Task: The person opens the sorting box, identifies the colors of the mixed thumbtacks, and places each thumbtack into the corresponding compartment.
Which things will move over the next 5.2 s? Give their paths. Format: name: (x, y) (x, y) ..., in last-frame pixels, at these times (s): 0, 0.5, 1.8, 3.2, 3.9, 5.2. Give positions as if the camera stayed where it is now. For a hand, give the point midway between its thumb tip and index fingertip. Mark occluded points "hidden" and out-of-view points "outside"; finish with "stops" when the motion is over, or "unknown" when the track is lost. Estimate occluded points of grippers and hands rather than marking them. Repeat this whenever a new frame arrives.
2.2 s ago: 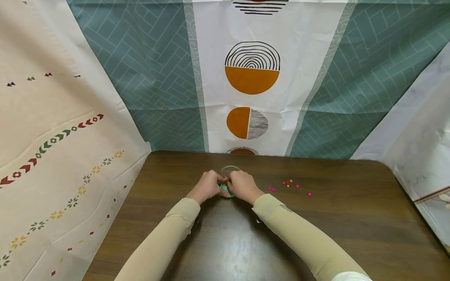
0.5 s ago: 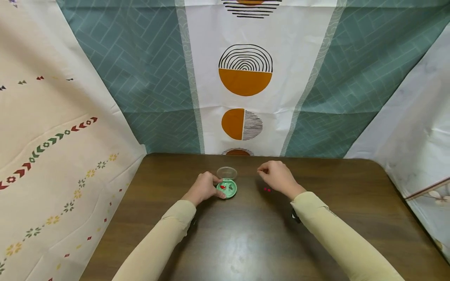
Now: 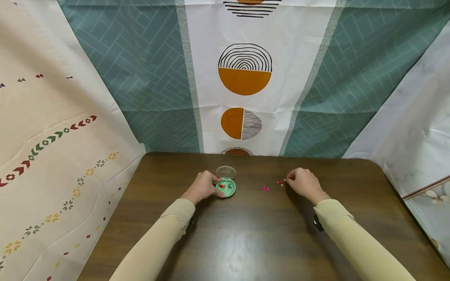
gold thumbtack: (282, 185) (282, 185) (275, 183) (230, 184) (224, 181) (222, 182)
right hand: (285, 181) (281, 185) (276, 185) (229, 185) (220, 182) (220, 184)

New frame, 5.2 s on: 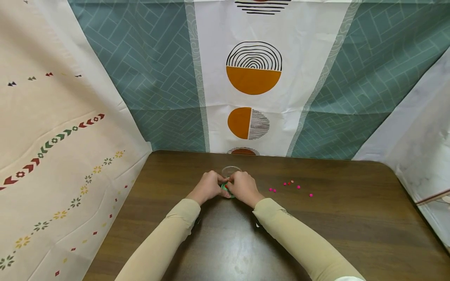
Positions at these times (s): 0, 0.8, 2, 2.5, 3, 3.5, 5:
gold thumbtack: (289, 183) (289, 183) (289, 183) (288, 183) (288, 183) (282, 177) (231, 179)
right hand: (226, 184) (264, 168) (289, 185) (288, 183) (289, 185) (282, 179) (229, 184)

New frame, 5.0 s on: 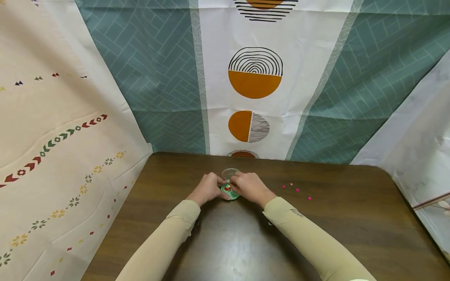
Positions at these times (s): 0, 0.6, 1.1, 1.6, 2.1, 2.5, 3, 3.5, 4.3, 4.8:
right hand: (229, 186) (226, 186) (228, 185) (227, 185) (232, 183) (262, 167) (293, 167) (295, 177) (292, 184) (294, 183)

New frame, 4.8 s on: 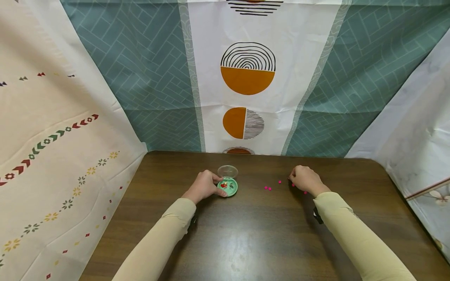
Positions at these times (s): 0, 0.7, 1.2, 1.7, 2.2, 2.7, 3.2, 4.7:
gold thumbtack: (290, 179) (267, 176) (239, 182) (228, 187) stops
right hand: (289, 179) (265, 176) (236, 183) (226, 192) (222, 192) (223, 192) (240, 178) (269, 190)

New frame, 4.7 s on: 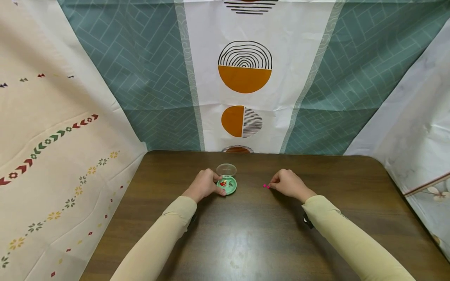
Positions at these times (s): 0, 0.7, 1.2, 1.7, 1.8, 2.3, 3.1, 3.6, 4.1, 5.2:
pink thumbtack: (268, 187) (268, 186) (263, 183) (241, 181) (237, 182) (228, 187) (226, 189) stops
right hand: (268, 188) (269, 188) (262, 183) (240, 181) (235, 183) (226, 188) (224, 191) (224, 190) (240, 173) (264, 186)

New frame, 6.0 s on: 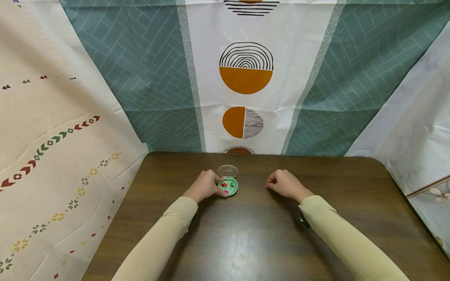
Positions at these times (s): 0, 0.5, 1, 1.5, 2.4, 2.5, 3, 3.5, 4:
pink thumbtack: (266, 187) (266, 186) (260, 184) (240, 184) (230, 190) stops
right hand: (265, 187) (264, 188) (259, 184) (240, 184) (229, 191) (229, 192) (228, 192) (231, 184) (269, 172)

